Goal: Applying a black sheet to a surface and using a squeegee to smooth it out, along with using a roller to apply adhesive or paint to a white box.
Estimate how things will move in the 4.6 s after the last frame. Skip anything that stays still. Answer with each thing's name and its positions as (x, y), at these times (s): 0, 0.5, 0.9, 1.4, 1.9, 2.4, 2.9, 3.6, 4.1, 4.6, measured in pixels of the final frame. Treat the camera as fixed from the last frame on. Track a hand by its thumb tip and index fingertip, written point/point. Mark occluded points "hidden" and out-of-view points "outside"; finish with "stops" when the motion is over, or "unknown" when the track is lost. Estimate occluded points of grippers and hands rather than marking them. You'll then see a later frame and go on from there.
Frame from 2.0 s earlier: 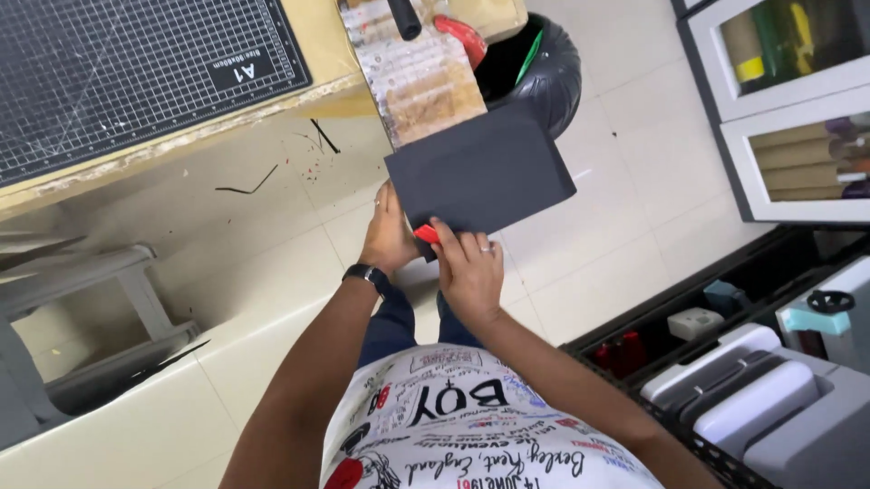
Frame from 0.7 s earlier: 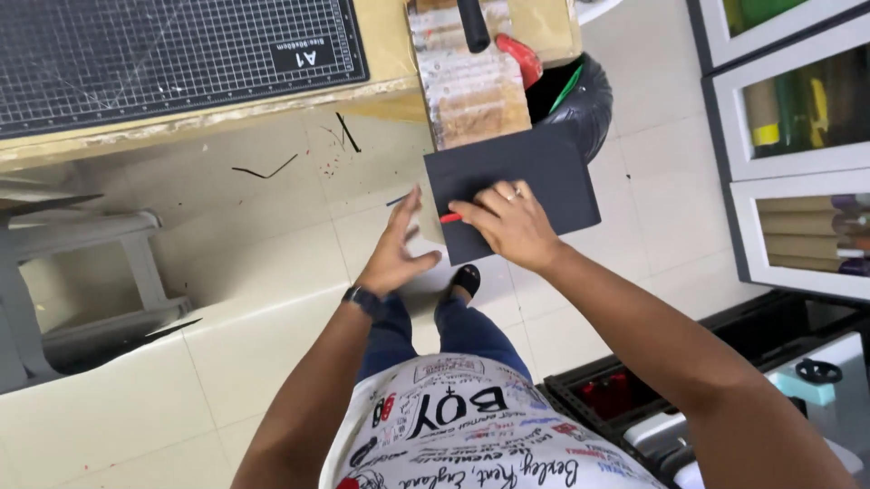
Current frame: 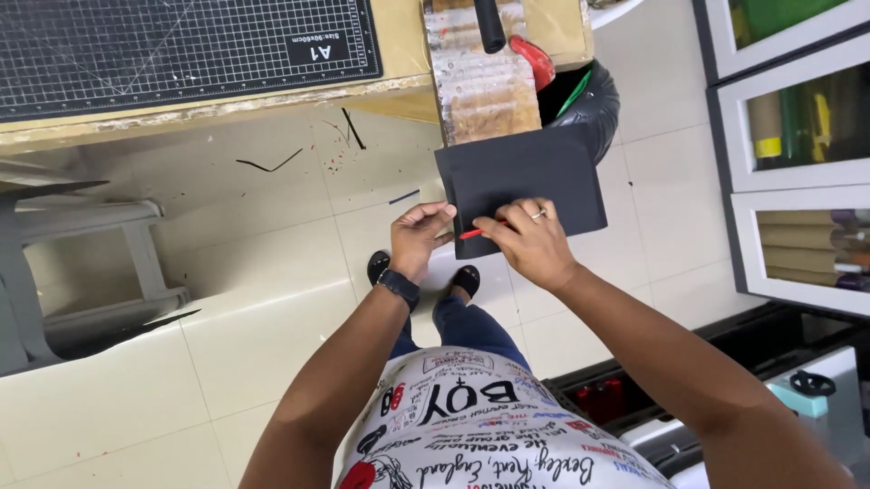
red plastic squeegee: (473, 234) (458, 237) (463, 232) (464, 224) (460, 230) (450, 163) (513, 162) (512, 201) (577, 207) (584, 217)
white box covered with black sheet: (521, 187) (522, 192) (520, 188) (525, 187) (524, 187) (524, 188) (525, 190) (496, 203) (498, 201) (501, 208)
left hand: (456, 209)/(450, 204) (456, 213)/(452, 206) (458, 211)/(452, 206) (457, 212)/(450, 207) (458, 211)/(451, 205) (458, 210)/(450, 205) (471, 246)/(448, 172) (436, 259)/(416, 186) (440, 258)/(417, 182) (438, 258)/(419, 178)
right hand: (482, 232)/(476, 221) (469, 231)/(465, 221) (470, 227)/(468, 218) (472, 221)/(468, 215) (475, 235)/(467, 228) (460, 172)/(461, 160) (512, 180)/(529, 168) (510, 220)/(522, 217) (556, 221)/(571, 211) (577, 229)/(590, 211)

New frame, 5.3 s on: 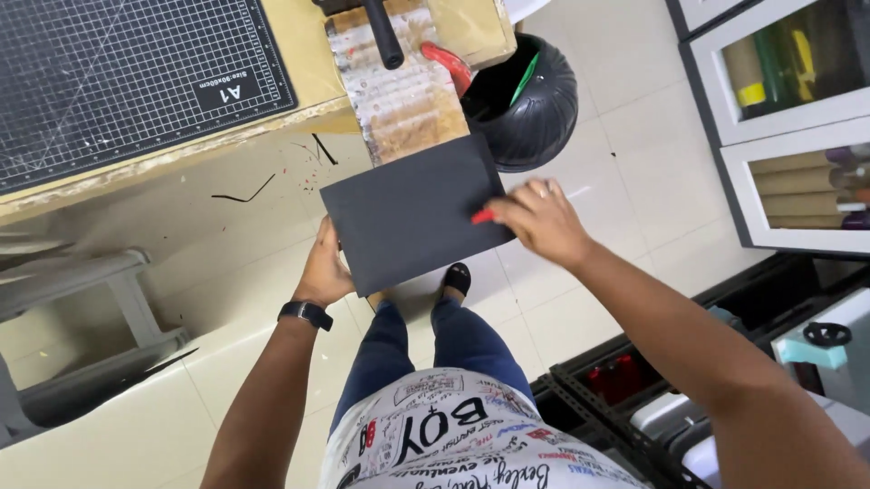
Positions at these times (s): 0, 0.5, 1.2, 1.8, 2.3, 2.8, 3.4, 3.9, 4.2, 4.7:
red plastic squeegee: (484, 216) (480, 201) (428, 178) (449, 231) (406, 203) (429, 188) (377, 205) (403, 197) (509, 167) (450, 189)
white box covered with black sheet: (417, 215) (423, 218) (421, 224) (459, 218) (459, 220) (458, 221) (461, 218) (463, 213) (457, 211) (458, 220)
left hand: (381, 274)/(350, 200) (382, 280)/(357, 206) (378, 278)/(352, 209) (395, 274)/(386, 203) (405, 280)/(388, 200) (406, 279)/(385, 201) (409, 274)/(390, 205) (405, 272)/(387, 204) (408, 280)/(382, 205) (404, 281)/(380, 207)
right hand: (493, 208)/(489, 198) (491, 203)/(483, 193) (436, 182)/(431, 171) (461, 226)/(453, 217) (416, 211)/(416, 201) (432, 192)/(432, 181) (389, 208)/(386, 194) (419, 210)/(426, 179) (492, 185)/(509, 157) (445, 208)/(457, 192)

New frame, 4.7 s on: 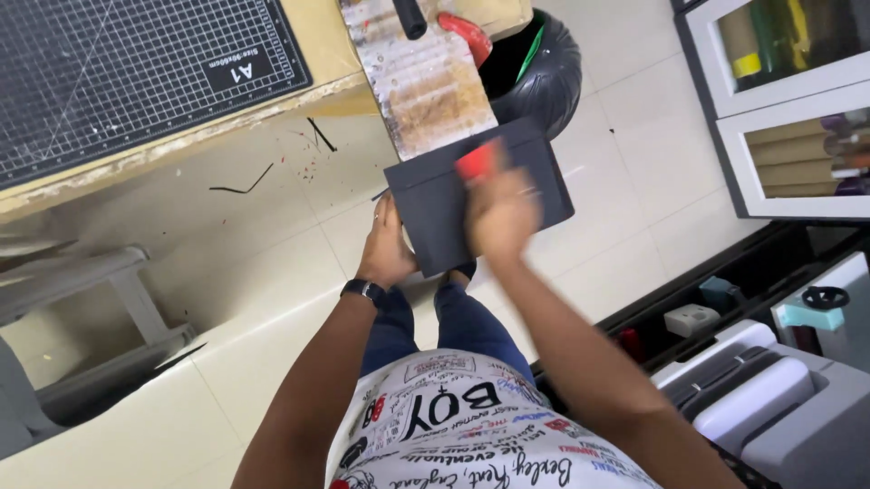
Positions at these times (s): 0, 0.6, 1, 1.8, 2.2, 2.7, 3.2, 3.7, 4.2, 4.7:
red plastic squeegee: (474, 163) (442, 217) (498, 203) (487, 198) (450, 211) (397, 177) (401, 183) (415, 239) (414, 214) (413, 212)
white box covered with black sheet: (478, 197) (481, 188) (479, 183) stops
left hand: (426, 261)/(398, 186) (431, 253)/(403, 184) (435, 249)/(405, 180) (421, 250)/(390, 174) (421, 225)/(414, 214) stops
right hand: (469, 183)/(481, 166) (456, 229)/(461, 198) (506, 218)/(518, 190) (495, 209)/(498, 177) (457, 217)/(447, 199) (411, 180)/(404, 170) (411, 190)/(409, 177) (428, 227)/(423, 221) (431, 221)/(423, 216) (424, 207)/(420, 201)

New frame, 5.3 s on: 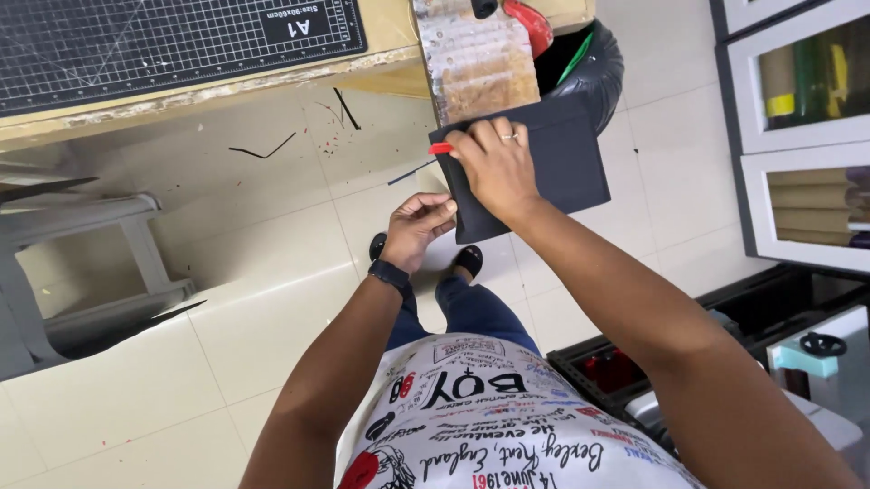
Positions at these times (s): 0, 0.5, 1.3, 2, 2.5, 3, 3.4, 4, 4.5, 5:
red plastic squeegee: (443, 148) (452, 146) (471, 175) (473, 209) (459, 195) (465, 237) (457, 191) (502, 167) (480, 203) (579, 190)
white box covered with black sheet: (521, 166) (519, 161) (518, 163) (521, 162) (518, 161) (519, 163) (520, 166) (521, 170) (523, 159) (539, 162)
left hand: (456, 203)/(449, 195) (455, 202)/(447, 195) (456, 202)/(448, 194) (456, 201)/(448, 193) (457, 201)/(448, 192) (455, 201)/(447, 193) (454, 201)/(446, 193) (451, 218)/(445, 191) (467, 229)/(437, 151) (526, 196)/(526, 191)
right hand: (452, 157)/(452, 145) (461, 163)/(462, 152) (489, 176)/(482, 170) (489, 200)/(477, 194) (478, 198)/(467, 192) (483, 232)/(472, 231) (472, 188)/(465, 182) (510, 183)/(523, 150) (495, 218)/(502, 189) (578, 199)/(611, 171)

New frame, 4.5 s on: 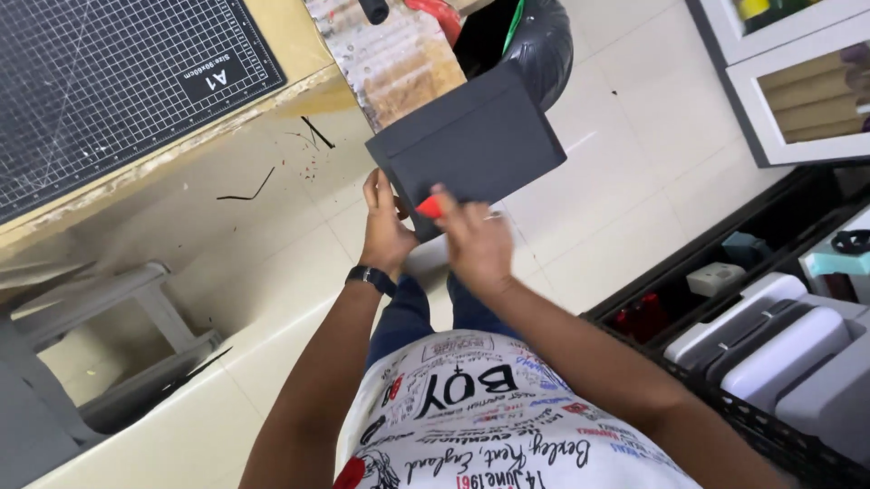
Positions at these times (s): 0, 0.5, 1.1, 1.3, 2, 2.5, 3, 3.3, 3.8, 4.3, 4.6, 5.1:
red plastic squeegee: (431, 206) (527, 168) (470, 198) (547, 152) (497, 175) (516, 172) (545, 158) (508, 170) (497, 145) (517, 183) (508, 170) (502, 165)
white box covered with black sheet: (466, 151) (469, 155) (470, 147) (462, 148) (469, 149) (445, 166) (429, 180) (431, 179) (432, 178) stops
left hand: (432, 232)/(381, 166) (466, 192)/(466, 186) (461, 216)/(473, 148) (462, 212)/(469, 150) (460, 214)/(455, 150) (459, 219)/(458, 184) (496, 147)/(505, 146) (502, 131)/(495, 136) (506, 131)/(494, 134) (500, 127)/(490, 134) (501, 113)/(489, 124) (476, 177)/(478, 143)
right hand: (451, 217)/(447, 188) (530, 177)/(551, 142) (485, 211)/(488, 179) (544, 175)/(553, 140) (521, 197)/(518, 160) (508, 183)/(514, 154) (537, 173)/(540, 148) (518, 165)/(518, 162) (509, 149)/(517, 145) (524, 176)/(531, 171) (512, 162)/(518, 157) (510, 158)/(509, 151)

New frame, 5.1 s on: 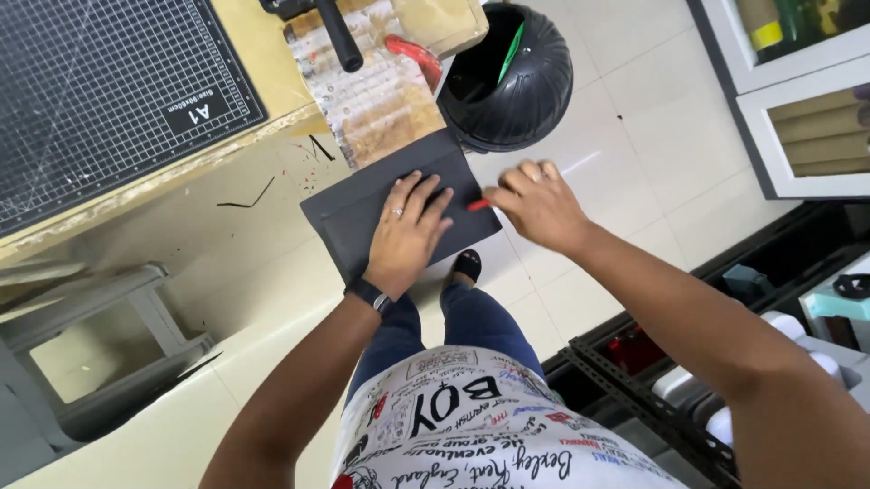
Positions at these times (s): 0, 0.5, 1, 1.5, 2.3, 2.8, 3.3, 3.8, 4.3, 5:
red plastic squeegee: (478, 205) (459, 188) (420, 163) (367, 187) (421, 175) (374, 247) (367, 260) (444, 229) (350, 108) (368, 95)
white box covered with black sheet: (401, 211) (400, 210) (399, 209) (394, 213) (394, 214) (404, 214) (399, 208) (401, 216) (391, 227) (403, 214)
left hand: (450, 217)/(452, 184) (454, 248)/(450, 207) (437, 251)/(448, 211) (437, 259)/(440, 219) (378, 289)/(326, 209) (359, 268)/(329, 212) (365, 271)/(324, 211) (357, 271)/(325, 211) (368, 279)/(327, 217) (346, 264)/(314, 241)
right hand: (486, 198)/(486, 192) (471, 189)/(472, 181) (429, 166)/(434, 149) (379, 188)/(369, 167) (421, 193)/(425, 159) (389, 256)/(389, 225) (391, 273)/(382, 254) (458, 247)/(452, 231) (361, 118)/(349, 85) (474, 164)/(467, 168)

